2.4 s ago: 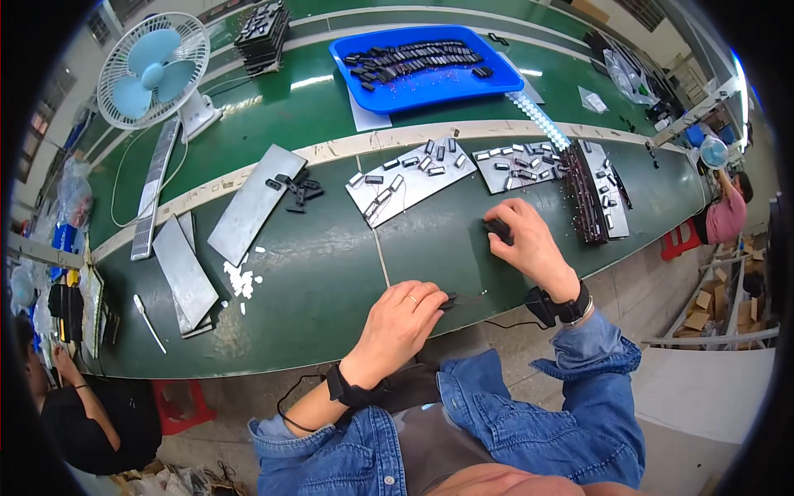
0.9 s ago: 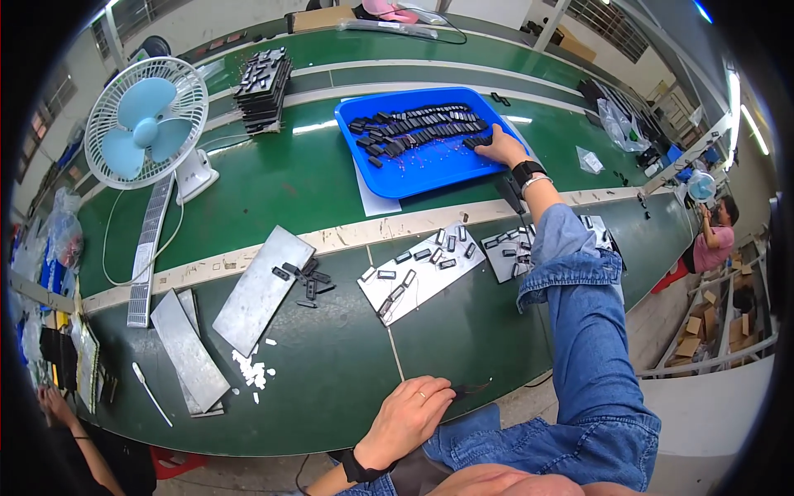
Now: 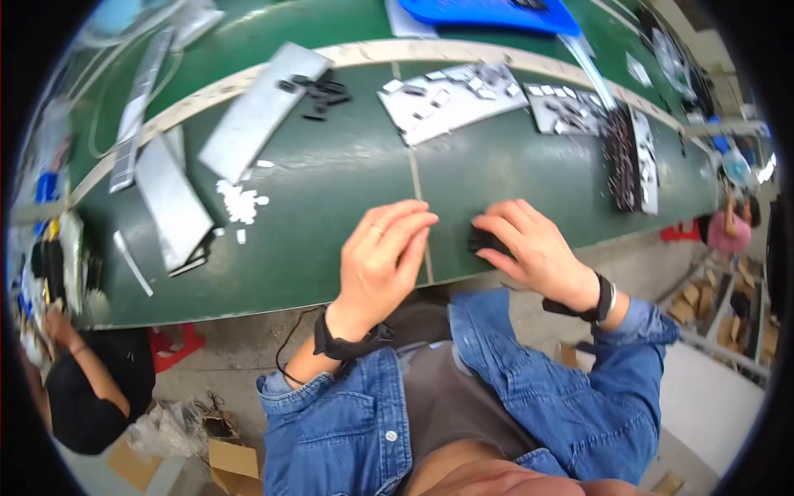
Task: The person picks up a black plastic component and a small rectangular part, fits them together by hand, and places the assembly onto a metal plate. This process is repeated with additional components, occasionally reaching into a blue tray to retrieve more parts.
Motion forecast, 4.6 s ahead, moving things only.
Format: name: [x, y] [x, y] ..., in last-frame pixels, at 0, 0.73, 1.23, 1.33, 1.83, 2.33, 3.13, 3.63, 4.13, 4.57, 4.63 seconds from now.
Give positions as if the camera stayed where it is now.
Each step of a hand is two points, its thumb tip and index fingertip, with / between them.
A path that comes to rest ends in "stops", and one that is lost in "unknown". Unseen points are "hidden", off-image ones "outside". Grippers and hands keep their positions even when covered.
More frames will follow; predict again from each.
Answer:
bunch of black wired assemblies: [486, 241] outside outside outside [539, 2] stops
small rectangular wired part: [414, 91] [414, 91] [414, 91] [414, 91] [414, 91] [414, 91] [383, 153] [410, 123] [399, 136] stops
left hand: [421, 228]/[430, 216] [324, 232]/[329, 222] unknown
right hand: [490, 252]/[488, 226] outside [507, 0]/outside outside unknown

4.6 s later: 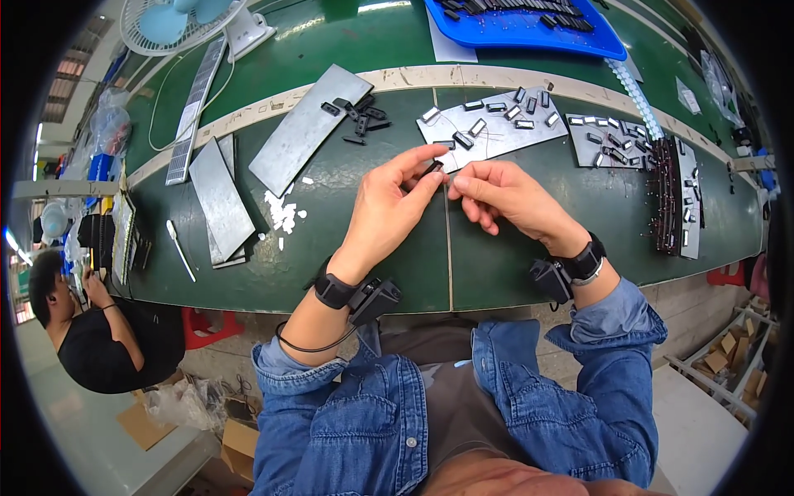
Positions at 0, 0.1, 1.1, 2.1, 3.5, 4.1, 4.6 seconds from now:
small rectangular wired part: [434, 167] [434, 167] [440, 177] [450, 182] [448, 173] [466, 157] [466, 151]
left hand: [438, 177]/[443, 154] [438, 177]/[443, 154] [435, 181]/[452, 176] [441, 183]/[454, 170] [435, 177]/[448, 161] [354, 144]/[353, 133] [380, 157]/[377, 151]
right hand: [456, 181]/[450, 199] [458, 177]/[453, 195] [498, 148]/[488, 132] [464, 191]/[465, 192] [467, 179]/[466, 183] [484, 158]/[486, 162] [484, 154]/[484, 158]

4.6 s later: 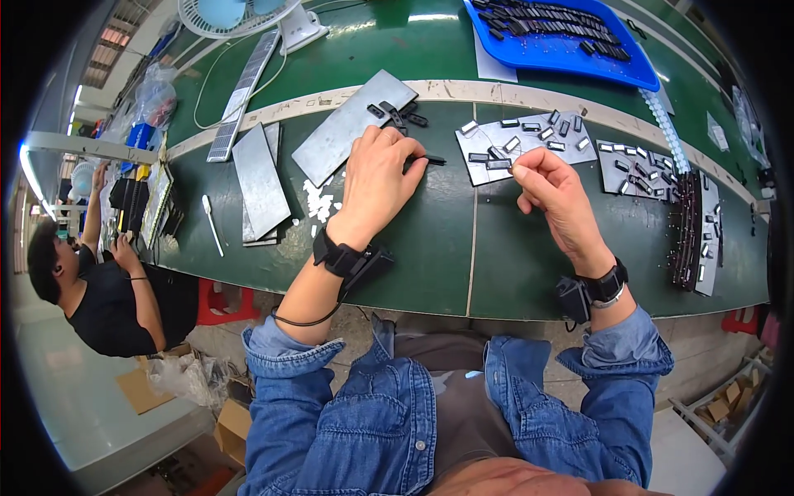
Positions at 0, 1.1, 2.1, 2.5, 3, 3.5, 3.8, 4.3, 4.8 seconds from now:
small rectangular wired part: [499, 164] [500, 163] [498, 161] [485, 180] stops
black plastic cover: [433, 160] [425, 232] [431, 213] [446, 178] [479, 177] [479, 178] [479, 179] [481, 182] [488, 184]
left hand: [419, 162]/[416, 156] [436, 169]/[438, 165] [421, 221]/[424, 207] [442, 191]/[445, 182] [478, 187]/[477, 169] [478, 188]/[477, 170] [478, 189]/[476, 171] [477, 191]/[477, 175] [474, 193]/[472, 176]
right hand: [515, 169]/[516, 173] [517, 168]/[516, 172] [516, 166]/[515, 170] [502, 180]/[501, 185] [502, 179]/[500, 182] [500, 182]/[498, 185] [499, 182]/[497, 185] [499, 184]/[497, 181] [501, 193]/[498, 162]

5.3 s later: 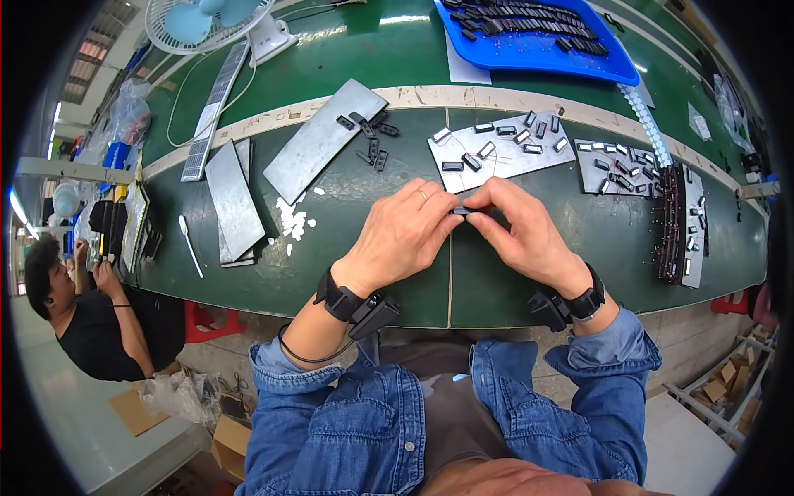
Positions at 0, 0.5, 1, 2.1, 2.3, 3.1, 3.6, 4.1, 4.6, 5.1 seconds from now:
small rectangular wired part: [460, 211] [468, 234] stops
small rectangular wired part: [453, 165] [457, 165] [461, 167] [464, 196] [470, 189] [472, 177] [487, 159] [543, 116] [531, 124] [502, 150]
black plastic cover: [460, 212] [468, 235] stops
black plastic cover: hidden hidden hidden hidden hidden [392, 137] [462, 190] [518, 228] [503, 182] [471, 169]
left hand: [456, 220]/[450, 208] [448, 167]/[444, 160] [453, 175]/[451, 168] [458, 191]/[459, 198] [447, 182]/[448, 198] [392, 146]/[397, 134] [446, 180]/[457, 171] [483, 210]/[491, 204] [491, 197]/[486, 198] [458, 168]/[460, 169]
right hand: [477, 218]/[472, 206] [479, 230]/[473, 217] [488, 182]/[469, 166] [479, 199]/[478, 204] [486, 195]/[484, 200] [489, 183]/[486, 186] [502, 167]/[495, 167] [555, 138]/[545, 135] [543, 143]/[533, 142] [515, 165]/[506, 166]

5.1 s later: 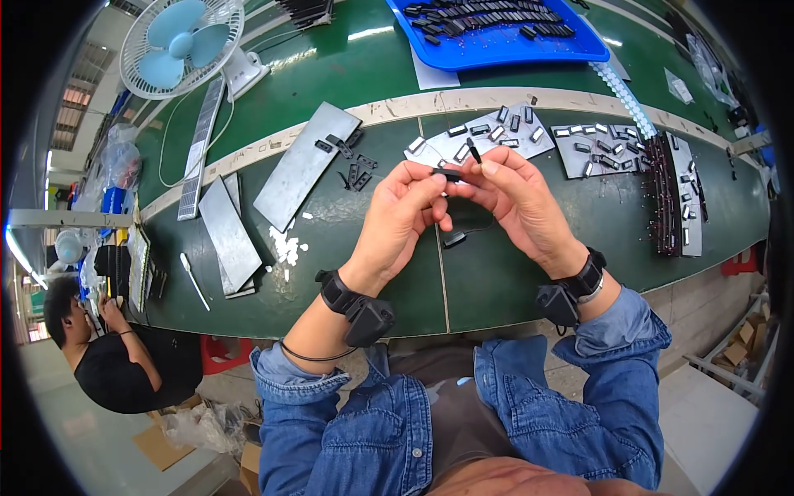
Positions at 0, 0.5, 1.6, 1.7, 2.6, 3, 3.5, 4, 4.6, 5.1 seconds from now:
small rectangular wired part: [474, 151] [460, 175] [455, 187] [455, 186] [453, 186] [453, 187] [453, 188] [454, 189] [454, 195] [463, 218]
black plastic cover: [447, 175] [459, 193] [450, 189] [450, 189] [448, 188] [449, 189] [451, 190] [452, 191] [453, 197] [463, 218]
left hand: [434, 176]/[437, 176] [445, 195]/[461, 190] [450, 200]/[448, 179] [449, 200]/[448, 179] [447, 198]/[448, 175] [444, 198]/[445, 178] [442, 197]/[445, 179] [445, 199]/[445, 182] [446, 205]/[447, 186] [457, 230]/[441, 228]
right hand: [489, 164]/[480, 167] [479, 182]/[477, 186] [471, 196]/[472, 193] [471, 196]/[472, 193] [470, 195]/[469, 194] [468, 195]/[468, 195] [467, 195]/[465, 194] [466, 194]/[465, 197] [460, 202]/[462, 201] [468, 227]/[467, 224]

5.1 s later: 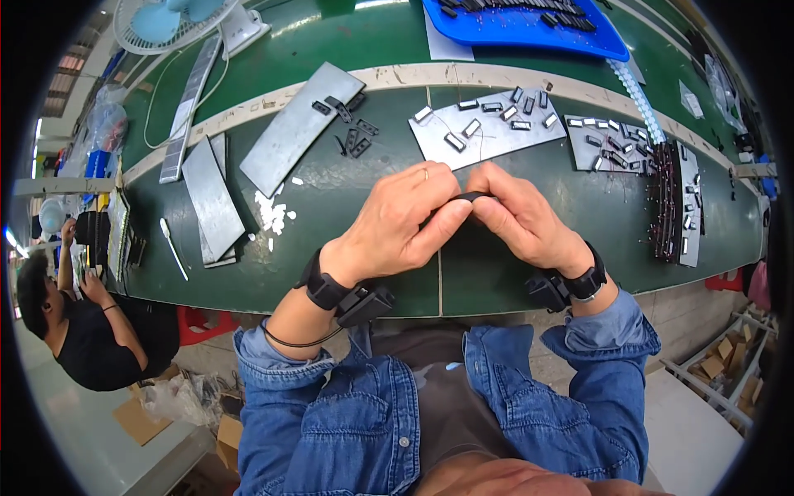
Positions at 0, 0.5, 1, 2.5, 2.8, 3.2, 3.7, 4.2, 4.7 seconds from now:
small rectangular wired part: [470, 197] [459, 206] [463, 210] [461, 232] stops
small rectangular wired part: [423, 114] [423, 114] [423, 114] [423, 114] [423, 114] [423, 114] [424, 114] [448, 135] [460, 168]
black plastic cover: [470, 197] [459, 206] [463, 210] [461, 232] stops
left hand: [461, 210]/[445, 206] [449, 213]/[435, 218] [453, 221]/[443, 210] [428, 196]/[427, 190] [441, 209]/[433, 197] [453, 236]/[448, 209] [422, 131]/[416, 119] [436, 139]/[434, 130] [446, 172]/[451, 165]
right hand: [473, 208]/[471, 204] [467, 214]/[454, 186] [470, 215]/[462, 206] [475, 235]/[485, 221] [487, 210]/[494, 188] [481, 233]/[471, 204] [493, 156]/[493, 148] [496, 140]/[473, 133] [485, 165]/[486, 162]

